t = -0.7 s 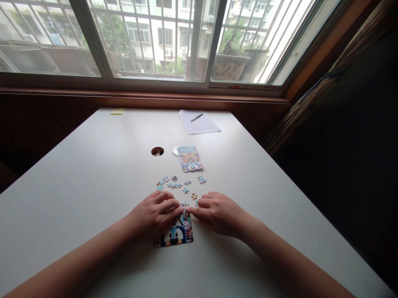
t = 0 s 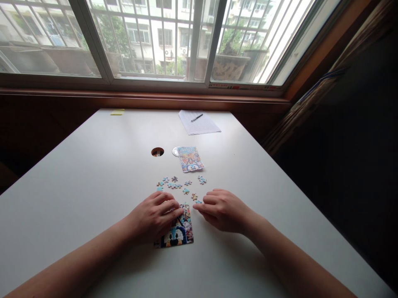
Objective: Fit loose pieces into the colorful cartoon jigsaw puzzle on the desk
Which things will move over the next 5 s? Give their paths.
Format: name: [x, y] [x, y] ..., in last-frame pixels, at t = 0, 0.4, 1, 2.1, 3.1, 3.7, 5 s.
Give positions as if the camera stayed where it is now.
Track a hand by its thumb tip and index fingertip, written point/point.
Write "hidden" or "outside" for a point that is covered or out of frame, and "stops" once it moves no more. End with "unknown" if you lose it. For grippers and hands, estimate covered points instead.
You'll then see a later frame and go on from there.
left hand: [174, 217]/[185, 212] [168, 212]/[181, 209] [147, 179]/[151, 174] [155, 185]/[160, 180] [156, 186]/[162, 182] [156, 187]/[162, 183] [170, 217]/[184, 210]
right hand: [203, 211]/[195, 209] [213, 193]/[210, 194] [220, 185]/[215, 187] [217, 186]/[209, 180] [214, 190]/[206, 184] [215, 198]/[210, 198] [209, 196]/[206, 198]

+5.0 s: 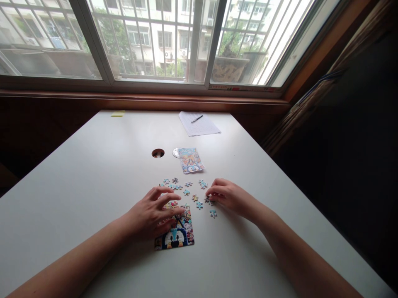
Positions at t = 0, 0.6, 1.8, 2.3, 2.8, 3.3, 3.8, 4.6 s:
multicolored jigsaw piece: [208, 199] [209, 199] [188, 202] [186, 204] stops
left hand: [171, 218]/[185, 211] [173, 220]/[187, 213] [172, 217]/[185, 213] [173, 216]/[186, 209] [174, 218]/[187, 211] [173, 217]/[187, 209] [174, 217]/[187, 208] [152, 182]/[159, 179]
right hand: [210, 197]/[207, 199] [212, 197]/[210, 198] [197, 202]/[193, 203] [192, 203]/[189, 204] [193, 206]/[189, 205] [193, 205]/[187, 205] [195, 208]/[189, 208] [217, 178]/[211, 179]

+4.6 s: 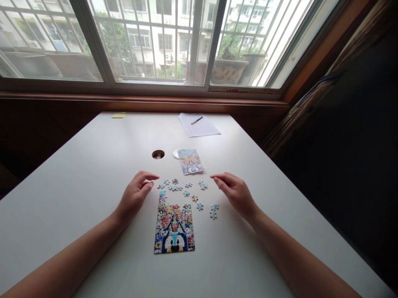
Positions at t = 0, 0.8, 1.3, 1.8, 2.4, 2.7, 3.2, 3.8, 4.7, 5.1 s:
left hand: [152, 183]/[159, 180] [145, 191]/[144, 188] [145, 191]/[142, 189] [145, 191]/[142, 189] [144, 192]/[142, 190] [144, 191]/[140, 191] stops
right hand: [217, 180]/[211, 180] [219, 177]/[214, 178] [202, 197]/[199, 197] [199, 203]/[193, 198] [202, 197]/[197, 193] [210, 187]/[205, 186] [216, 181]/[211, 181] [216, 181]/[213, 183] [214, 186]/[211, 188] [212, 188]/[209, 189]

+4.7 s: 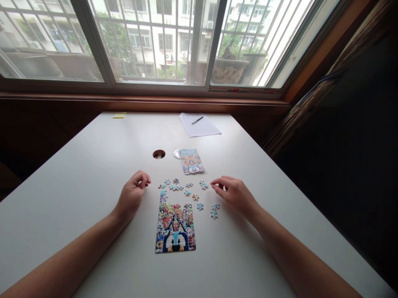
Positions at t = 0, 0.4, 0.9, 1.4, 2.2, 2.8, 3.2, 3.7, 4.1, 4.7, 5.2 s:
light blue jigsaw piece: [204, 186] [204, 186] [204, 186] [204, 186] [202, 188] [200, 192] [201, 192] [200, 193] stops
left hand: [143, 193]/[139, 189] [143, 192]/[139, 189] [143, 192]/[139, 189] [143, 193]/[139, 189] [144, 191]/[145, 188] [153, 187]/[158, 182] [157, 189]/[161, 183] stops
right hand: [215, 186]/[211, 187] [213, 188]/[210, 189] [213, 188]/[210, 189] [216, 187]/[210, 184] [207, 193]/[203, 187] [207, 194]/[201, 190] [207, 193]/[201, 190] [207, 192]/[200, 191] [208, 192]/[200, 192] [211, 191]/[204, 191] [216, 206]/[213, 204]

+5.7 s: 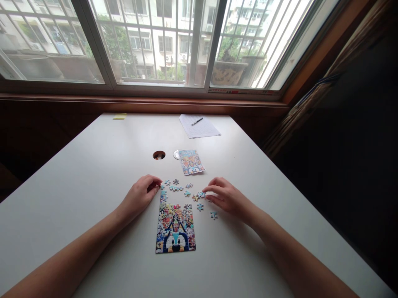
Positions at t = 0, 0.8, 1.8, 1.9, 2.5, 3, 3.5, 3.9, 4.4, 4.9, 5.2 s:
left hand: [158, 187]/[161, 185] [156, 187]/[161, 185] [156, 187]/[160, 186] [156, 187]/[160, 186] [156, 187]/[161, 186] [156, 187]/[161, 186] [156, 187]/[160, 185] [156, 187]/[160, 186] [163, 193]/[170, 188] stops
right hand: [208, 198]/[203, 195] [201, 196]/[196, 193] [193, 190]/[190, 190] [193, 190]/[190, 191] [194, 190]/[191, 191] [196, 190]/[190, 189] [197, 187]/[192, 187] [199, 185]/[194, 185] [196, 186]/[190, 184] [194, 187]/[189, 185] [194, 191]/[186, 188]

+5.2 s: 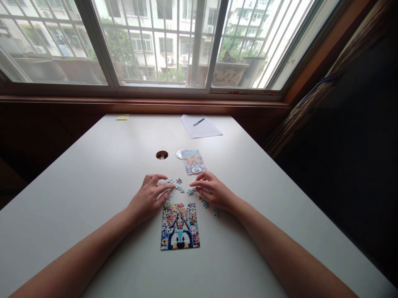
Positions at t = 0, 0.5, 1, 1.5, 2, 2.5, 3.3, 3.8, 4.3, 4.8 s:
left hand: [167, 192]/[175, 187] [167, 192]/[175, 187] [167, 192]/[175, 187] [167, 191]/[174, 185] [158, 185]/[167, 180] stops
right hand: [197, 189]/[190, 187] [195, 197]/[187, 194] [191, 198]/[183, 193] [193, 194]/[187, 191] [201, 183]/[194, 181] [205, 178]/[198, 177] [205, 189]/[203, 188] [210, 191]/[208, 190] [214, 194]/[212, 187] [221, 194]/[217, 189]

